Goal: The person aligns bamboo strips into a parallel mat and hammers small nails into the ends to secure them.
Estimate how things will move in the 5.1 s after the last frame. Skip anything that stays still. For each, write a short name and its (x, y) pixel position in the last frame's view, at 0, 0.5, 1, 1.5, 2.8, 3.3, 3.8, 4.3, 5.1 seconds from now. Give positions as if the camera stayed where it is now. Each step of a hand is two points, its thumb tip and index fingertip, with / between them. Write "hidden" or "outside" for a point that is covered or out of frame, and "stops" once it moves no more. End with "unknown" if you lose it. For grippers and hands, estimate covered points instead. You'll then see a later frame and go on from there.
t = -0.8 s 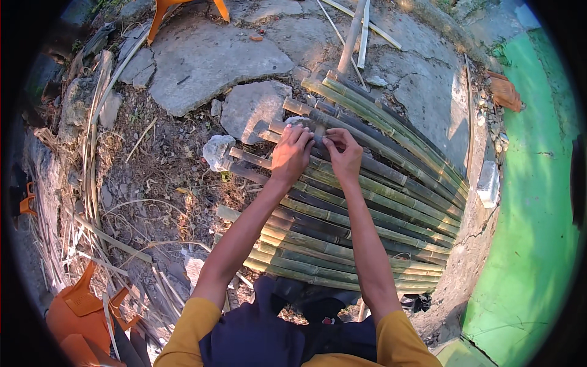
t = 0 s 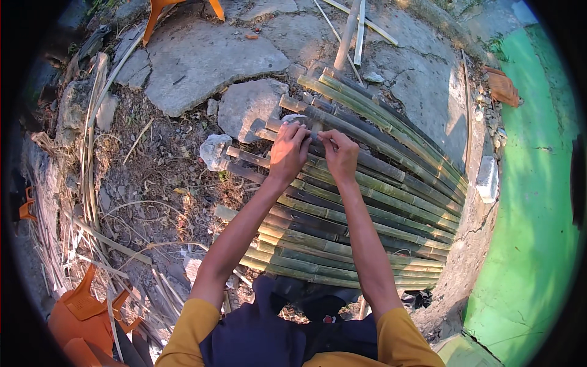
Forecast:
wooden-handled hammer with green band: hidden hidden (379, 305) (364, 303) (326, 160) (338, 156) (331, 163) (341, 161) (350, 167)
left hand: (309, 136)/(307, 130) (315, 139)/(313, 130) (313, 135)/(305, 130) (319, 134)/(309, 131) (321, 137)/(313, 132) (323, 136)/(315, 133) (323, 136)/(316, 132) (317, 137)/(313, 128) (307, 132)/(304, 123)
right hand: (322, 133)/(322, 132) (318, 134)/(318, 132) (398, 181)/(403, 175) (354, 303)/(363, 300) (325, 158)/(330, 148) (332, 161)/(338, 149) (333, 162)/(341, 149) (338, 160)/(341, 150) (345, 172)/(349, 162)

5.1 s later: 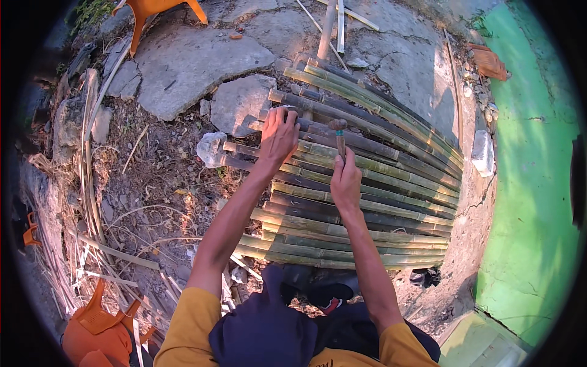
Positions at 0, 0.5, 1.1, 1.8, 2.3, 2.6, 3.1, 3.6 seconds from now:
wooden-handled hammer with green band: (341, 147) (324, 143) (340, 136) (349, 131) (320, 139) (337, 136) (330, 138) (337, 118)
right hand: (339, 156)/(342, 146) (323, 151)/(327, 139) (330, 146)/(335, 136) (336, 137)/(336, 134) (322, 142)/(323, 143) (339, 137)/(337, 141) (326, 138)/(329, 143) (330, 123)/(331, 130)

